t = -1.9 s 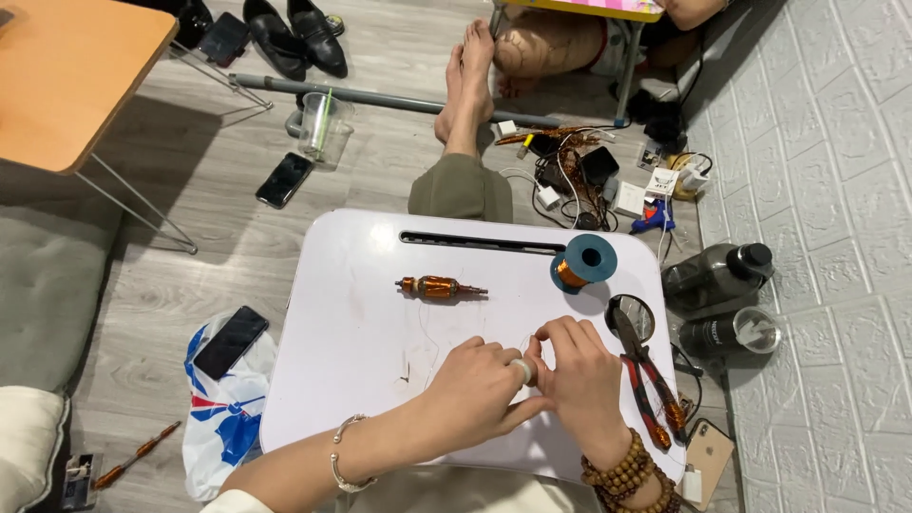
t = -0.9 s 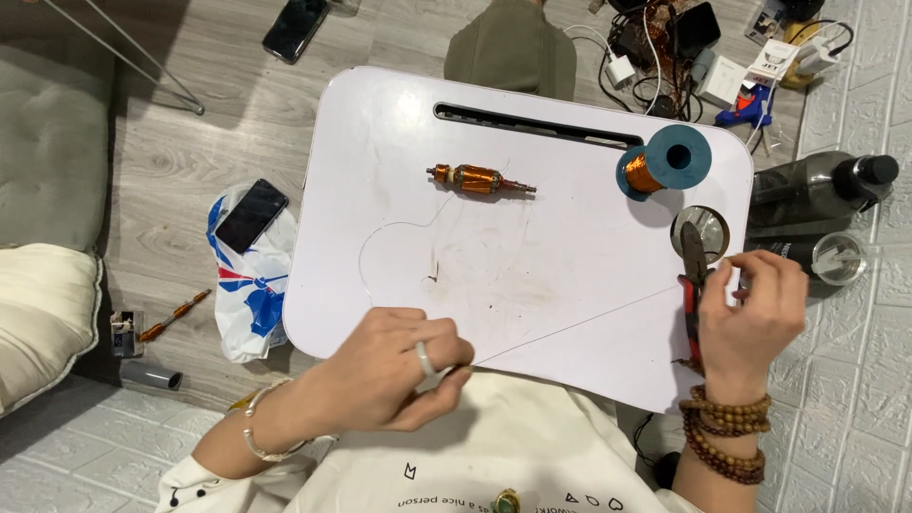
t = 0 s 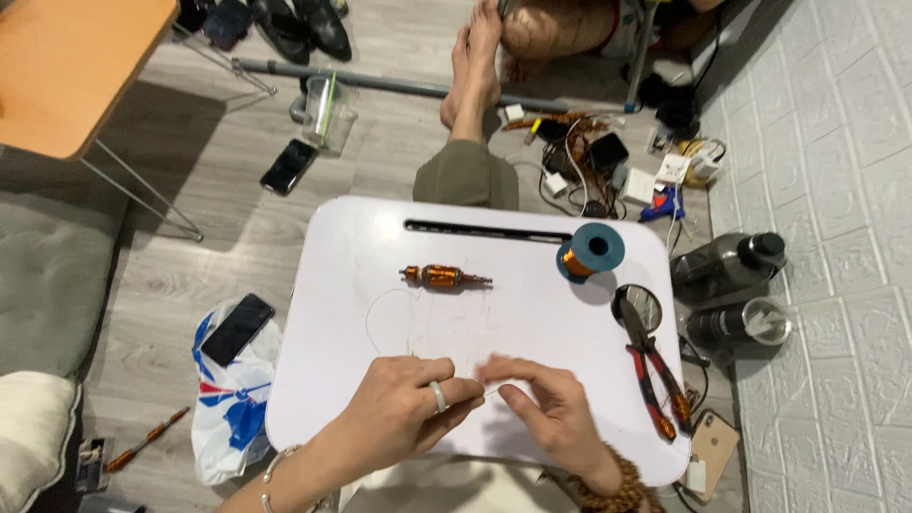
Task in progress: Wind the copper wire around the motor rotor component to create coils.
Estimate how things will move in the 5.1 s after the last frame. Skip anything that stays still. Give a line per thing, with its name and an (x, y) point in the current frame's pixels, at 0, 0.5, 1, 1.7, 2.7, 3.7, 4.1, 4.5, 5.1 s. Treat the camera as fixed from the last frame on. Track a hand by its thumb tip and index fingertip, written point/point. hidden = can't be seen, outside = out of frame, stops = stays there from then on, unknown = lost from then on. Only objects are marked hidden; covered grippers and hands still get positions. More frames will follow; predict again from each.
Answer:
thin copper wire strand: (369, 325) (491, 380) (497, 368) (515, 364) (371, 340) (386, 346) (442, 378) (451, 360) (560, 405)
left hand: (476, 396)/(482, 386) (468, 386)/(464, 383) (444, 389)/(442, 384) (415, 369)/(413, 362) (469, 398)/(473, 398) (481, 418)/(484, 417) (518, 448)/(510, 452) (514, 430)/(494, 439) (498, 449)/(497, 443)
right hand: (507, 387)/(493, 368) (518, 381)/(512, 375) (553, 357)/(553, 351) (691, 358)/(689, 352) (506, 369)/(482, 367) (489, 385)/(468, 367) (485, 424)/(478, 409) (541, 417)/(520, 422) (618, 351)/(616, 344)

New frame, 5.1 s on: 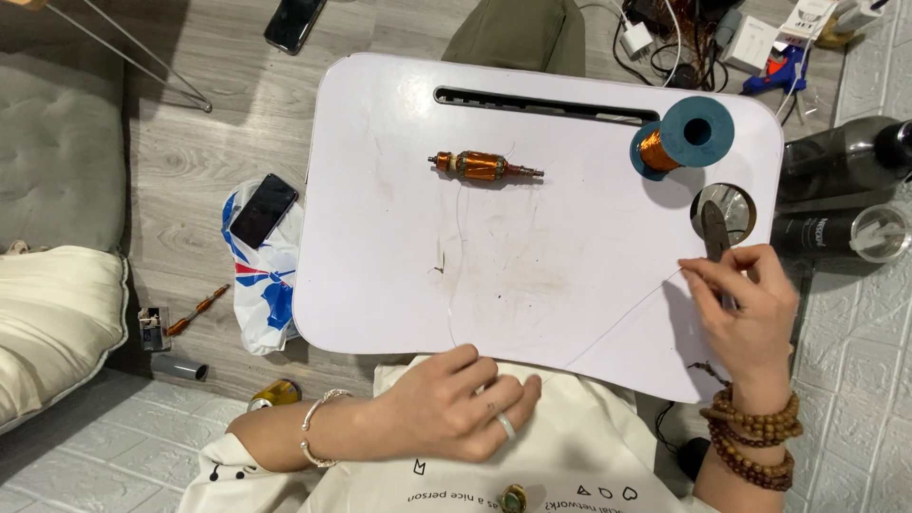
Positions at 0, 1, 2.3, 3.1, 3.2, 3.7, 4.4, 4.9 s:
copper-wound motor rotor: (482, 167) (482, 167) (482, 167) (482, 167) (482, 167) (482, 167) (493, 201) (526, 230)
thin copper wire strand: (606, 332) (600, 336) (552, 312) (539, 282) (538, 279) (526, 352) (510, 344) (514, 335)
left hand: (527, 383)/(527, 378) (493, 347)/(497, 339) (506, 303)/(509, 284) (521, 281)/(526, 278) (516, 281)/(522, 279) (471, 236)/(476, 226) (485, 217)/(483, 183) (512, 245)/(514, 211)
right hand: (686, 269)/(685, 261) (862, 246)/(902, 223) (685, 245)/(681, 237) (549, 283)/(537, 284) (547, 283)/(537, 285) (573, 261)/(569, 263) (555, 236)/(555, 236) (566, 239)/(564, 238)

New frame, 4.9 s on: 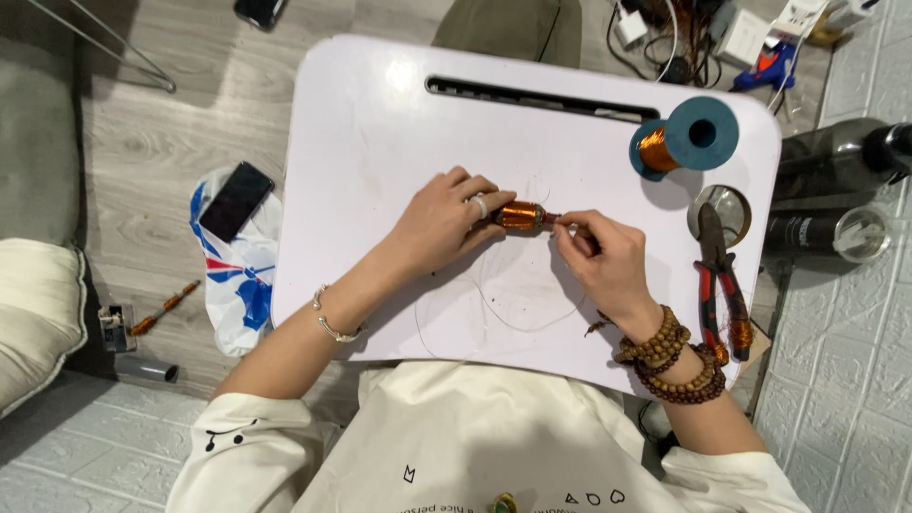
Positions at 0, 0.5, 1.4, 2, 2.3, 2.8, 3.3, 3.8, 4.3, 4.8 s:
thin copper wire strand: (506, 322) (503, 327) (524, 327) (523, 318) (525, 322) (526, 327) (524, 335) (520, 337) (520, 320) (518, 316)
left hand: (505, 230)/(507, 196) (499, 217)/(500, 213) (503, 222)/(512, 214) (503, 222)/(513, 214) (502, 225)/(512, 216) (503, 227)/(515, 219) (499, 225)/(503, 206) stops

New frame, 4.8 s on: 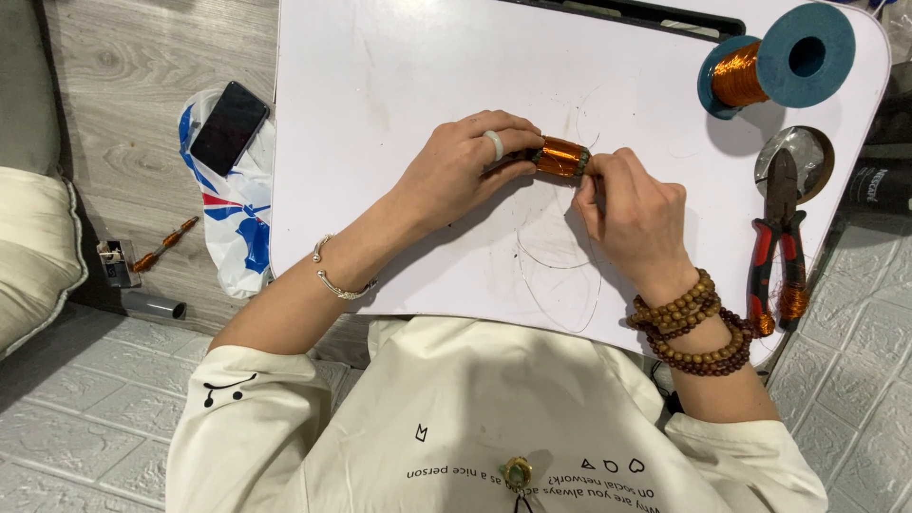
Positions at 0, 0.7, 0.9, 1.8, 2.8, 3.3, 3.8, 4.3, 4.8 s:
thin copper wire strand: (546, 266) (544, 283) (550, 283) (463, 152) (388, 108) (412, 128) (435, 148) (458, 167) (486, 218)
left hand: (535, 164)/(541, 141) (532, 164)/(541, 144) (528, 161)/(537, 147) (402, 155)/(400, 146) (47, 76)/(44, 78) (162, 195)/(173, 162) (525, 171)/(514, 144) (422, 179)/(416, 179) (488, 304)/(476, 297)
right hand: (589, 173)/(591, 171) (588, 173)/(589, 169) (600, 175)/(602, 171) (707, 193)/(696, 176) (666, 177)/(671, 175) (647, 178)/(654, 148) (614, 175)/(621, 151) (613, 166)/(618, 164) (590, 191)/(587, 181)

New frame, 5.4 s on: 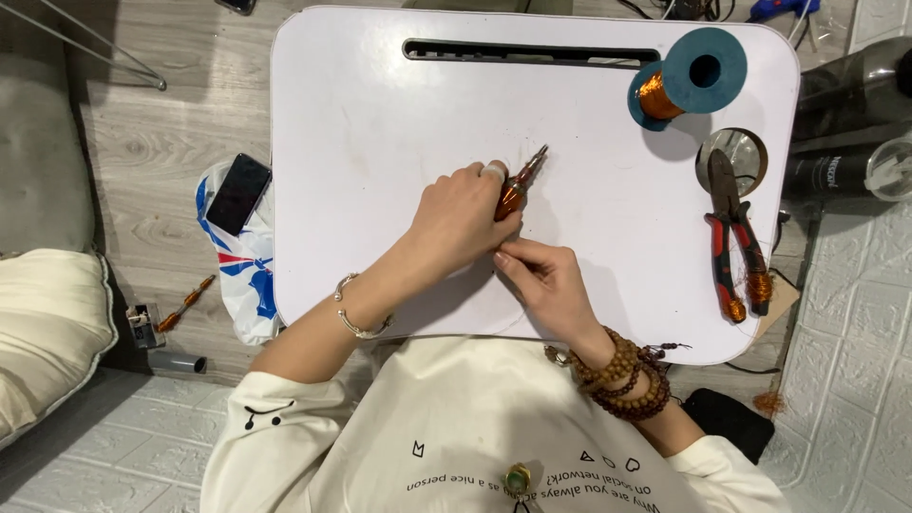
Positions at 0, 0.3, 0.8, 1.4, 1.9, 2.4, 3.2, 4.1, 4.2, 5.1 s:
copper-wound motor rotor: (512, 197) (520, 184) (514, 170) (511, 172) (505, 162) (514, 166) (518, 210) (490, 240) (488, 238) (500, 188)
thin copper wire strand: hidden hidden hidden (513, 307) (504, 314) (546, 208) hidden (640, 212) (641, 214) (643, 184)
left hand: (517, 218)/(499, 184) (535, 203)/(527, 173) (522, 200)/(519, 135) (523, 189)/(520, 144) (520, 173)/(518, 146) (529, 177)/(525, 145) (530, 224)/(547, 200) (503, 200)/(508, 242) (500, 197)/(505, 237) (504, 202)/(507, 171)
right hand: (496, 255)/(484, 250) (511, 249)/(501, 227) (535, 218)/(534, 207) (519, 207)/(516, 243) (508, 222)/(506, 250) (561, 205)/(546, 209) (633, 200)/(632, 206) (787, 196)/(782, 211) (793, 196)/(784, 214) (804, 197)/(809, 197)

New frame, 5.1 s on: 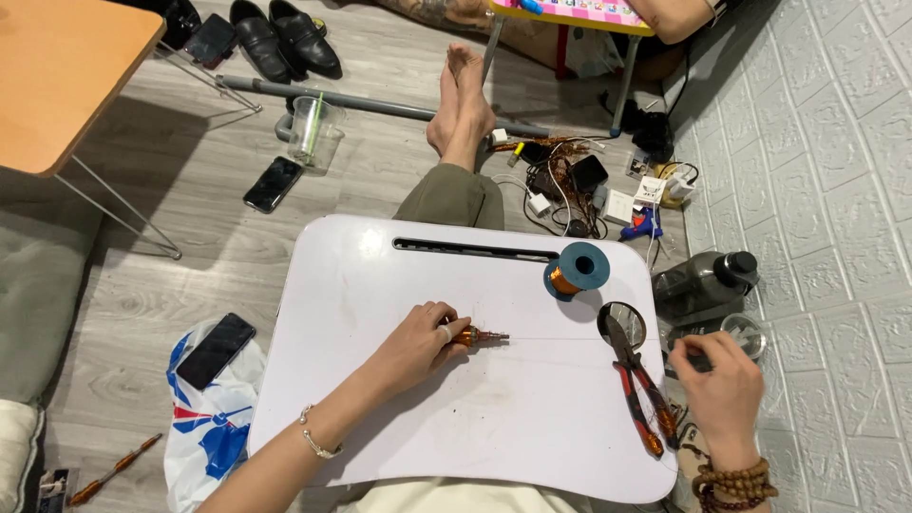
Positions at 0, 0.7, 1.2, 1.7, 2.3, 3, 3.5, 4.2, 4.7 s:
thin copper wire strand: (570, 339) (570, 346) (573, 377) (638, 398) (530, 433) (518, 403) (521, 403) (499, 406) (534, 423)
left hand: (466, 349)/(468, 326) (464, 341)/(467, 319) (548, 375)/(555, 365) (618, 409)/(634, 387) (461, 451)/(436, 459) (423, 399)/(412, 403) (431, 386)/(425, 388) (457, 418)/(445, 419) (460, 418)/(459, 412)
right hand: (677, 346)/(681, 346) (787, 375)/(787, 377) unknown

